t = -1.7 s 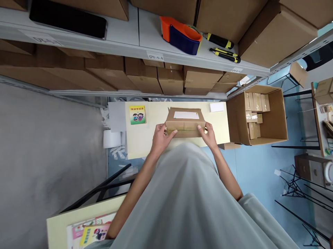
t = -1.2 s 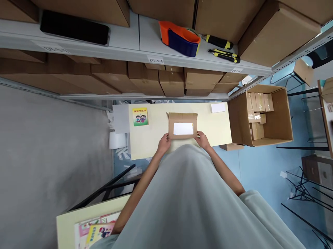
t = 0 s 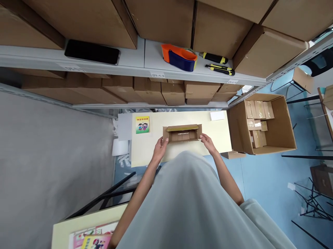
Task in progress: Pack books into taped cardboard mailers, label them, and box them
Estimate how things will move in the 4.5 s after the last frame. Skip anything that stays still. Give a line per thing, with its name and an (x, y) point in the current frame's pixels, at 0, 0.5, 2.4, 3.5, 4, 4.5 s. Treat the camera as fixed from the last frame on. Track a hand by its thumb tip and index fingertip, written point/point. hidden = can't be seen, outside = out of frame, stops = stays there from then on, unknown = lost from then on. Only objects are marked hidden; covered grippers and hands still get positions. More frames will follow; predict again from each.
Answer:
small yellow-green children's book: (143, 124) (143, 124) (143, 124) (142, 125) (133, 126) (169, 132)
translucent white wrapping sheet: (126, 126) (126, 126) (132, 126) (141, 125) (133, 126) (169, 131)
left hand: (167, 138)/(165, 136) (162, 123)/(161, 119) (130, 130)/(131, 130) (136, 126)/(136, 127) (120, 128)/(131, 129) (165, 136)/(151, 121)
right hand: (200, 135)/(199, 133) (204, 121)/(203, 117) (148, 130)/(148, 128) (142, 132)/(144, 128) (136, 129)/(147, 122) (178, 134)/(177, 136)

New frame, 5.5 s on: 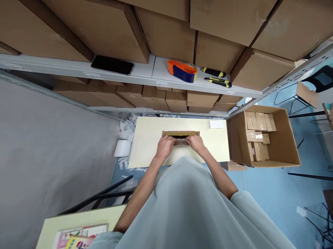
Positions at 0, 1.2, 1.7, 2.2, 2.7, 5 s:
orange and blue tape dispenser: (182, 71) (182, 71) (182, 71) (182, 71) (182, 71) (168, 69)
left hand: (174, 141)/(178, 141) (170, 146)/(171, 136) (171, 143)/(170, 132) (172, 148)/(172, 138) (177, 149)/(178, 141) unknown
right hand: (187, 140)/(186, 142) (191, 145)/(193, 133) (192, 134)/(193, 126) (191, 127)/(192, 124) (189, 132)/(189, 130) (175, 73)/(165, 69)

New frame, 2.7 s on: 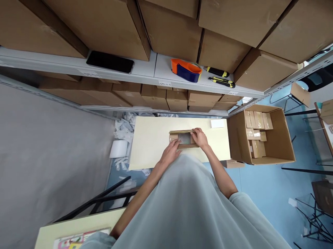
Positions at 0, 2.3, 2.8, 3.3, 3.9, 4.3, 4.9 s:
orange and blue tape dispenser: (186, 70) (174, 68) (181, 102) (189, 136) (184, 147) (183, 150) (188, 151)
right hand: (192, 133)/(192, 130) (182, 74)/(171, 69) unknown

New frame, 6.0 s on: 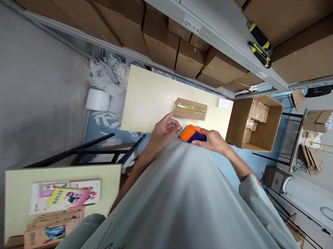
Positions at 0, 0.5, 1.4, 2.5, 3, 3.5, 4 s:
orange and blue tape dispenser: (193, 134) (195, 122) (197, 112) (199, 113) (223, 119) (210, 117) (213, 117)
left hand: (182, 127)/(177, 111) (173, 114)/(170, 102) (175, 107)/(172, 102) (187, 104)/(183, 107) (184, 104)/(182, 109) (182, 104)/(180, 108) (184, 103)/(179, 98)
right hand: (192, 142)/(198, 136) (191, 129)/(202, 129) (190, 116)/(201, 117) (195, 118)/(201, 118) (223, 123)/(225, 124) (210, 121)/(213, 119) (212, 120)/(215, 120)

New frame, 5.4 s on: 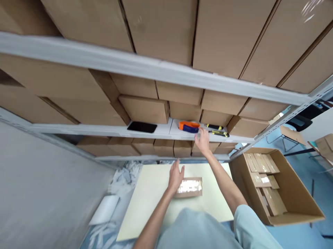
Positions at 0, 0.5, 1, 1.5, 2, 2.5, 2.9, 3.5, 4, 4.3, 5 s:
small brown cardboard mailer box: (188, 187) (191, 186) (191, 187) (192, 187) (199, 183) (197, 188) stops
white shipping label: (223, 168) (223, 168) (223, 168) (223, 168) (223, 168) (223, 168) (223, 168) (221, 167) (223, 166) (220, 168) (215, 168)
left hand: (182, 166)/(180, 159) (192, 184)/(179, 179) (188, 183)/(177, 177) (177, 183)/(179, 185) (185, 188)/(185, 188) (188, 195)/(182, 191) (199, 189)/(192, 180) (211, 189)/(206, 182) (220, 178)/(218, 174) (218, 165)/(216, 170) unknown
right hand: (197, 136)/(198, 130) (194, 184)/(204, 175) (201, 181)/(206, 176) (206, 182)/(205, 182) (212, 186)/(212, 190) (216, 190)/(215, 190) (222, 176)/(223, 172) (227, 169)/(227, 168) (230, 166)/(227, 167) (221, 171)/(218, 172) (218, 171)/(214, 164)

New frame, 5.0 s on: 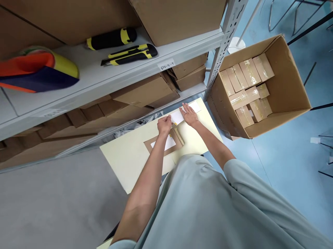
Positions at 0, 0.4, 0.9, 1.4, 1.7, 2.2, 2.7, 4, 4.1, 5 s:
white shipping label: (178, 116) (176, 117) (173, 125) (171, 155) (172, 156) (165, 163) (142, 200) (118, 228) (124, 225) (116, 216)
right hand: (186, 115)/(180, 108) (187, 115)/(180, 108) (186, 116)/(181, 107) (178, 145)/(178, 143) (177, 157)/(184, 158) (166, 176)/(173, 175) (137, 218)/(149, 201) (133, 229)/(134, 230) (138, 224)/(139, 225) (114, 229)/(122, 226)

